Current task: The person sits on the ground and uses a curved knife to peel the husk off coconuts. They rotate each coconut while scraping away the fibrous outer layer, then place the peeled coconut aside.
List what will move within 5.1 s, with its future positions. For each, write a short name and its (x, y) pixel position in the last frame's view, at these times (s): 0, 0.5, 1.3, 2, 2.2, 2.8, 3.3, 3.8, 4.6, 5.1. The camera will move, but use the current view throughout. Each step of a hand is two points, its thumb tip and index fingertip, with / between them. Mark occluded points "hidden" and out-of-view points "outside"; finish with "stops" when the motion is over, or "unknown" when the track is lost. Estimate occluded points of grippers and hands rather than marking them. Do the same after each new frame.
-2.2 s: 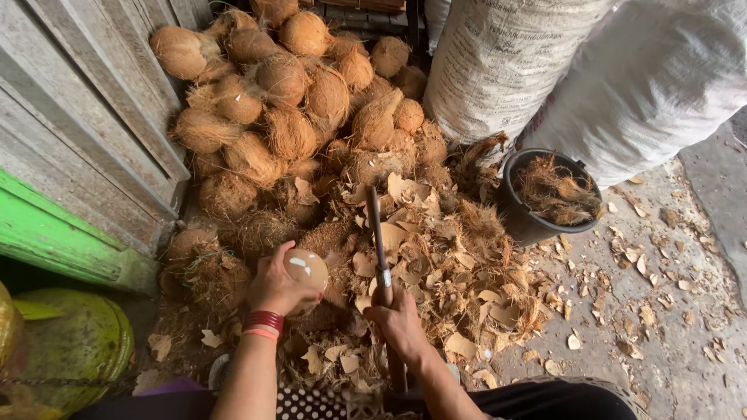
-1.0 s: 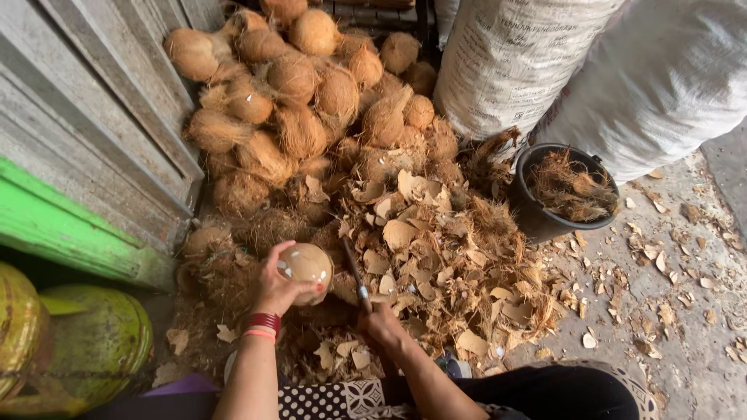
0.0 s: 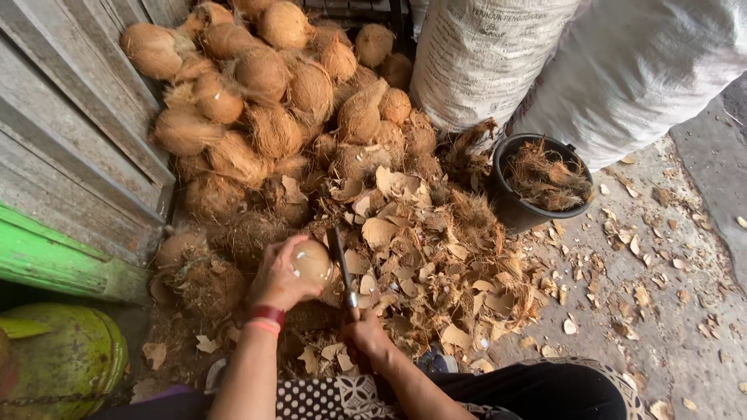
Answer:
partly shelled coconut: (308, 266) (307, 266) (295, 266) (301, 267) (286, 268) (291, 262) (293, 265) (292, 266) (279, 276) (284, 277)
curved knife with wooden handle: (350, 296) (355, 290) (362, 285) (363, 282) (359, 279) (351, 279) (334, 289) (344, 270) (343, 286) (345, 292)
left hand: (321, 294)/(306, 240) (318, 292)/(298, 241) (307, 293)/(283, 239) (313, 290)/(300, 237) (304, 287)/(281, 236) (303, 293)/(284, 242) (310, 286)/(287, 236) (309, 284)/(285, 237) (298, 286)/(263, 247) (303, 295)/(278, 249)
right hand: (343, 334)/(345, 330) (346, 322)/(348, 321) (355, 321)/(355, 318) (352, 317)/(349, 315) (355, 311)/(356, 307) (344, 320)/(345, 315) (342, 318)/(332, 315) (343, 310)/(338, 310) (352, 309)/(346, 318) (337, 320)/(334, 327)

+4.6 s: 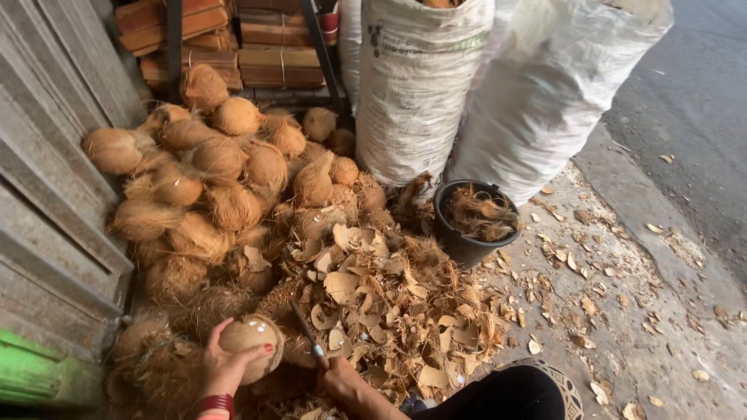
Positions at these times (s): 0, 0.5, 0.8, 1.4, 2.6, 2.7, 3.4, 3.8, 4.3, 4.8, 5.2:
partly shelled coconut: (250, 346) (255, 345) (267, 333) (264, 337) (266, 332) (268, 338) (272, 331) (277, 340) (263, 335) (266, 333) (255, 352)
curved knife with wooden handle: (316, 348) (317, 351) (319, 346) (314, 340) (310, 347) (318, 358) (336, 340) (310, 345) (324, 333) (312, 336) (322, 357)
left hand: (270, 352)/(233, 321) (275, 360)/(247, 319) (287, 352)/(263, 304) (282, 354)/(251, 317) (282, 350)/(256, 308) (280, 352)/(256, 307) (281, 342)/(270, 296) (288, 340)/(286, 314) (282, 346)/(240, 311) (279, 357)/(251, 309) (274, 365)/(238, 327)
right hand: (327, 370)/(323, 381) (312, 380)/(310, 389) (317, 357)/(317, 360) (307, 368)/(307, 366) (315, 385)/(315, 379) (316, 393)/(316, 389) (329, 368)/(323, 361) (320, 369)/(312, 366) (322, 374)/(325, 371) (310, 369)/(312, 361) (323, 394)/(321, 393)

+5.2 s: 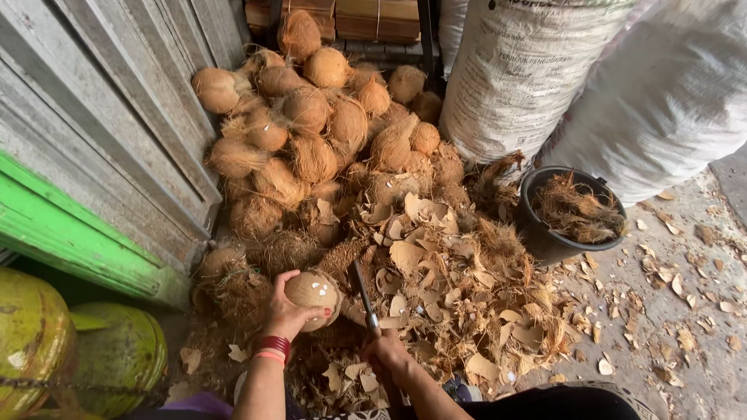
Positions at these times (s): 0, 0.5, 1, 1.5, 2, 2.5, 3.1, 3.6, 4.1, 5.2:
partly shelled coconut: (312, 299) (312, 293) (322, 280) (318, 284) (311, 284) (311, 283) (313, 283) (318, 284) (305, 288) (310, 290)
curved knife with wooden handle: (371, 318) (357, 325) (368, 293) (359, 314) (350, 304) (354, 310) (353, 307) (357, 282) (368, 310) (364, 303)
left hand: (327, 316)/(299, 271) (329, 308)/(308, 261) (332, 300)/(313, 255) (329, 304)/(312, 256) (326, 304)/(298, 260) (326, 300)/(301, 254) (326, 303)/(308, 258) (331, 305)/(315, 257) (323, 300)/(302, 255) (332, 304)/(299, 257)
right hand: (367, 353)/(365, 351) (362, 345)/(356, 346) (354, 323)/(359, 321) (353, 346)/(352, 342) (350, 340)/(346, 337) (352, 337)/(348, 338) (353, 319)/(345, 319) (356, 321)/(354, 315) (361, 342)/(361, 339) (354, 337)/(353, 335)

